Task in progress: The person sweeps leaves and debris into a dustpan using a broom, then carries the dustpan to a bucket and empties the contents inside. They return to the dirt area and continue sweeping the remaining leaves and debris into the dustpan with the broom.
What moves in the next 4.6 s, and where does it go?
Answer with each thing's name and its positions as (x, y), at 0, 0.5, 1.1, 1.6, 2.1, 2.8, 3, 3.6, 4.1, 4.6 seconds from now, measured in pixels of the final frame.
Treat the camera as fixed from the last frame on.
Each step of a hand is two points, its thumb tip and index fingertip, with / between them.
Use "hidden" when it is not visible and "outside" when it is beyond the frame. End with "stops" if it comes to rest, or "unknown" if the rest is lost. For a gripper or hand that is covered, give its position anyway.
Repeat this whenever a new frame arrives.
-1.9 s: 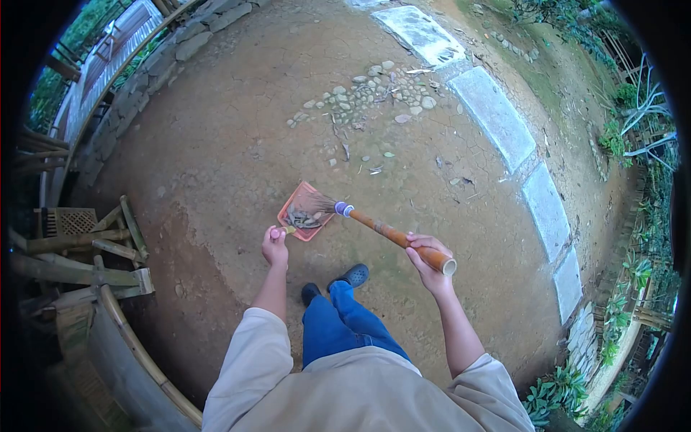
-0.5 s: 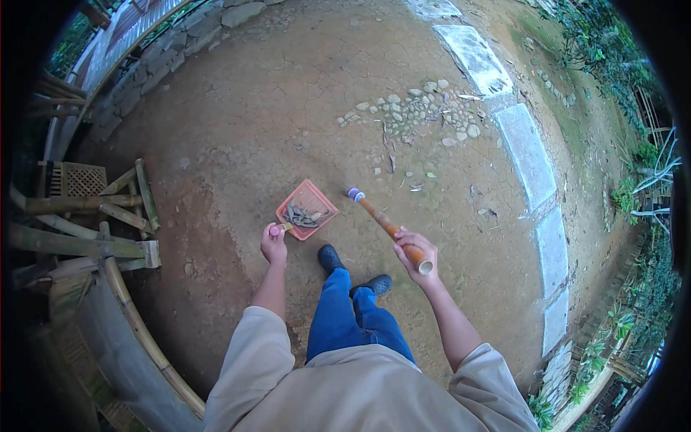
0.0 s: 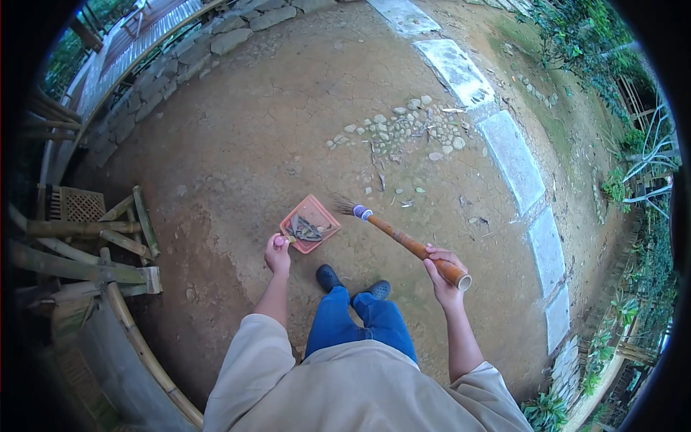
bamboo-handled broom: (397, 235) (457, 210) (465, 188) (477, 187) (483, 165) (451, 126) (437, 121) (442, 125) (445, 118) (437, 125)
orange dustpan: (310, 224) (354, 203) (380, 186) (382, 182) (380, 166) (365, 141) (361, 140) (360, 145) stops
left hand: (287, 241)/(279, 234) (328, 219)/(320, 210) (355, 201)/(348, 192) (350, 193)/(342, 185) (353, 174)/(346, 165) (341, 148)/(335, 140) (338, 148)/(333, 140) (334, 160)/(330, 152) (341, 157)/(335, 150) (337, 161)/(332, 153)
right hand: (426, 261)/(430, 258) (474, 233)/(478, 231) (474, 210)/(477, 208) (498, 211)/(503, 208) (503, 189)/(506, 186) (460, 144)/(464, 142) (441, 140)/(445, 136) (463, 145)/(467, 143) (446, 135)/(452, 130) (447, 144)/(449, 139)

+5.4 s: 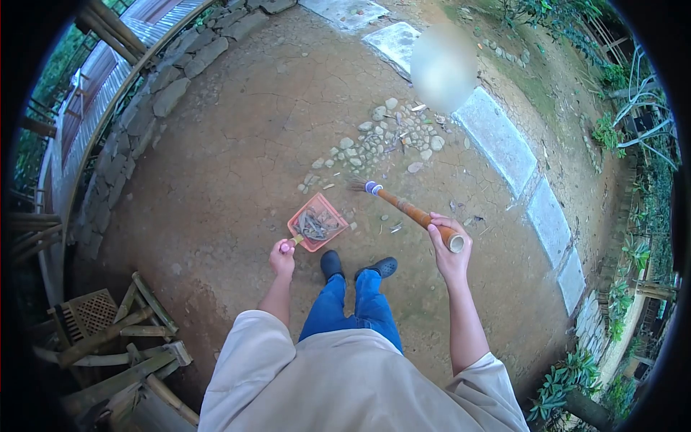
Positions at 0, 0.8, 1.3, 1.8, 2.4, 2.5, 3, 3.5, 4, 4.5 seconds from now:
bamboo-handled broom: (405, 207) (374, 227) (437, 234) (477, 262) (449, 278) (450, 283) (474, 277) (459, 258) (457, 282) (449, 273)
orange dustpan: (317, 221) (310, 220) (328, 219) (365, 224) (376, 230) (376, 230) (375, 231) (374, 228) (374, 228) (365, 230)
left hand: (293, 249)/(286, 240) (289, 244)/(280, 236) (303, 245)/(296, 234) (333, 240)/(330, 228) (346, 245)/(346, 233) (344, 246)/(344, 233) (347, 244)/(345, 231) (345, 243)/(343, 232) (344, 244)/(341, 232) (338, 243)/(336, 231)
right hand: (431, 227)/(434, 223) (411, 245)/(412, 241) (475, 256)/(476, 254) (497, 294)/(498, 293) (457, 306)/(461, 306) (459, 311)/(464, 311) (486, 306)/(490, 305) (454, 286)/(459, 284) (476, 314)/(481, 313) (446, 302)/(453, 302)

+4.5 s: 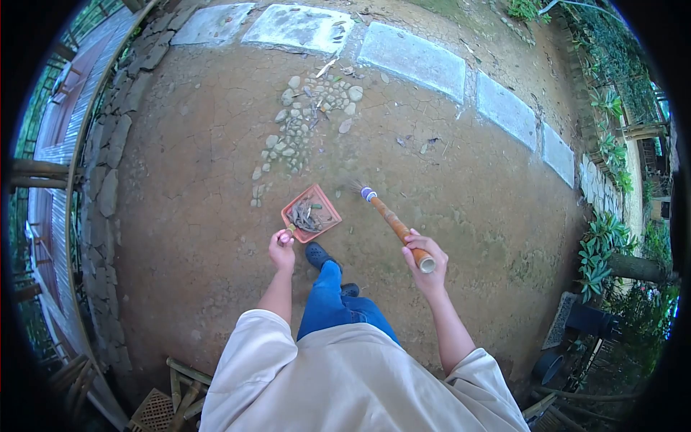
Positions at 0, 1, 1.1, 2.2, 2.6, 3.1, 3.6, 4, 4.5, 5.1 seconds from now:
bamboo-handled broom: (390, 218) (445, 267) (459, 276) (342, 130) (320, 129) (335, 105) (311, 121) (312, 118) (317, 88) (292, 63)
orange dustpan: (311, 214) (331, 219) (334, 220) (281, 160) (276, 157) (273, 161) (267, 160) (267, 161) (258, 157) (251, 144)
left hand: (292, 240)/(285, 230) (299, 236)/(289, 227) (297, 236)/(287, 227) (263, 182)/(256, 173) (256, 180)/(249, 171) (246, 186)/(237, 179) (252, 190)/(242, 182) (250, 191)/(241, 185) (241, 184)/(231, 180) (240, 173)/(230, 171)
right hand: (404, 249)/(410, 246) (483, 296)/(487, 296) (495, 304)/(498, 304) (349, 169)/(352, 164) (353, 151)/(358, 145) (365, 122)/(369, 118) (328, 145)/(332, 139) (353, 130)/(357, 124) (353, 98)/(356, 94) (312, 75)/(315, 69)

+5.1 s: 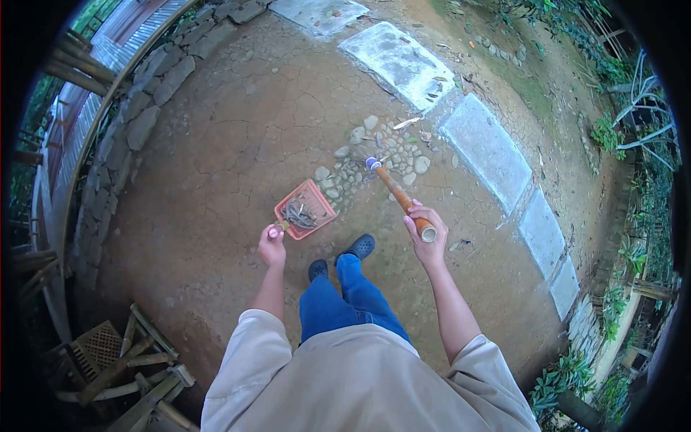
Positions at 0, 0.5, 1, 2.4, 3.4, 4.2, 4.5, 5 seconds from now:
bamboo-handled broom: (394, 189) (397, 224) (436, 219) (457, 203) (417, 208) (466, 223) (473, 217) (454, 225)
orange dustpan: (306, 208) (305, 211) (318, 214) (345, 192) (332, 199) (349, 200) (358, 197) (360, 196)
left hand: (282, 233)/(273, 225) (283, 240)/(274, 232) (289, 234)/(280, 226) (315, 214)/(306, 204) (307, 222)/(298, 212) (323, 216)/(316, 206) (332, 215)/(326, 202) (333, 216)/(327, 204)
right hand: (406, 218)/(413, 216) (440, 244)/(446, 242) (468, 243)/(471, 243) (492, 224)/(496, 224) (443, 231)/(449, 229) (492, 244)/(496, 245) (478, 240)/(484, 240) (474, 254)/(482, 254)

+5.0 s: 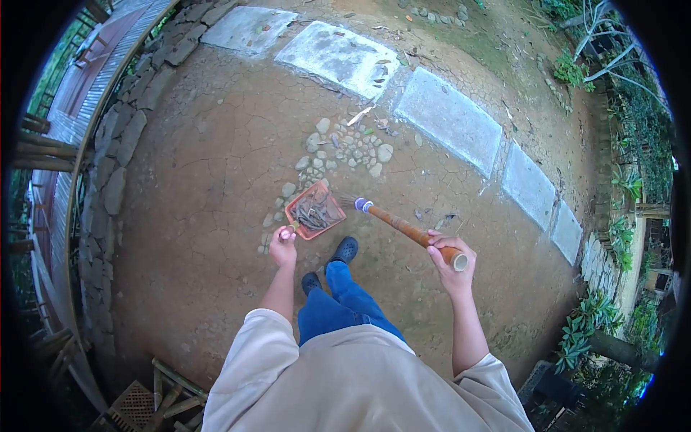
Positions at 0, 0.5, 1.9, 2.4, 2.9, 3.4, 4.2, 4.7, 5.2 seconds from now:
bamboo-handled broom: (397, 224) (400, 221) (356, 242) (415, 303) (474, 330) (530, 284) (526, 285) (529, 281) (508, 257)
orange dustpan: (315, 210) (306, 219) (274, 229) (300, 243) (344, 256) (411, 247) (433, 236) (417, 240) (403, 234)
left hand: (295, 236)/(286, 226) (281, 241)/(271, 232) (257, 257)/(245, 252) (273, 262)/(262, 254) (316, 262)/(308, 251) (383, 253)/(378, 241) (408, 247)/(402, 238) (383, 249)/(377, 239) (376, 248)/(368, 239)
right hand: (428, 248)/(436, 246) (435, 241)/(441, 239) (408, 261)/(415, 258) (462, 320)/(466, 321) (501, 347)/(501, 349) (534, 300)/(537, 301) (534, 302)/(538, 303) (540, 298)/(542, 299) (507, 275)/(513, 275)

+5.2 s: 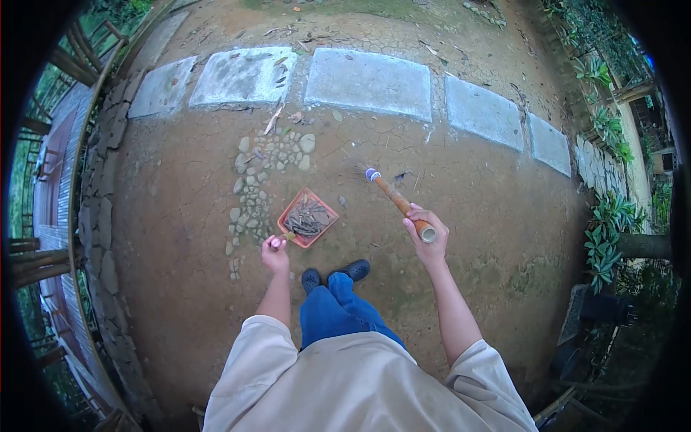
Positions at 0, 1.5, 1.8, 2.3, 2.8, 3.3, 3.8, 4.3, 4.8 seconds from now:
bamboo-handled broom: (394, 197) (371, 222) (409, 224) (481, 220) (507, 213) (488, 177) (472, 173) (495, 184) (481, 192)
orange dustpan: (308, 217) (306, 215) (311, 214) (350, 198) (384, 174) (389, 157) (386, 154) (396, 160) (397, 168)
left hand: (284, 241)/(273, 235) (284, 237)/(274, 230) (288, 234)/(278, 226) (319, 211)/(310, 201) (351, 182)/(345, 168) (366, 162)/(362, 151) (361, 162)/(358, 149) (370, 164)/(368, 151) (372, 173)/(371, 161)
right hand: (405, 220)/(412, 217) (397, 243)/(404, 239) (447, 249)/(455, 247) (513, 249)/(516, 250) (519, 237)/(523, 238) (491, 200)/(497, 200) (493, 207)/(501, 208) (503, 209)/(509, 210) (487, 220)/(493, 221)

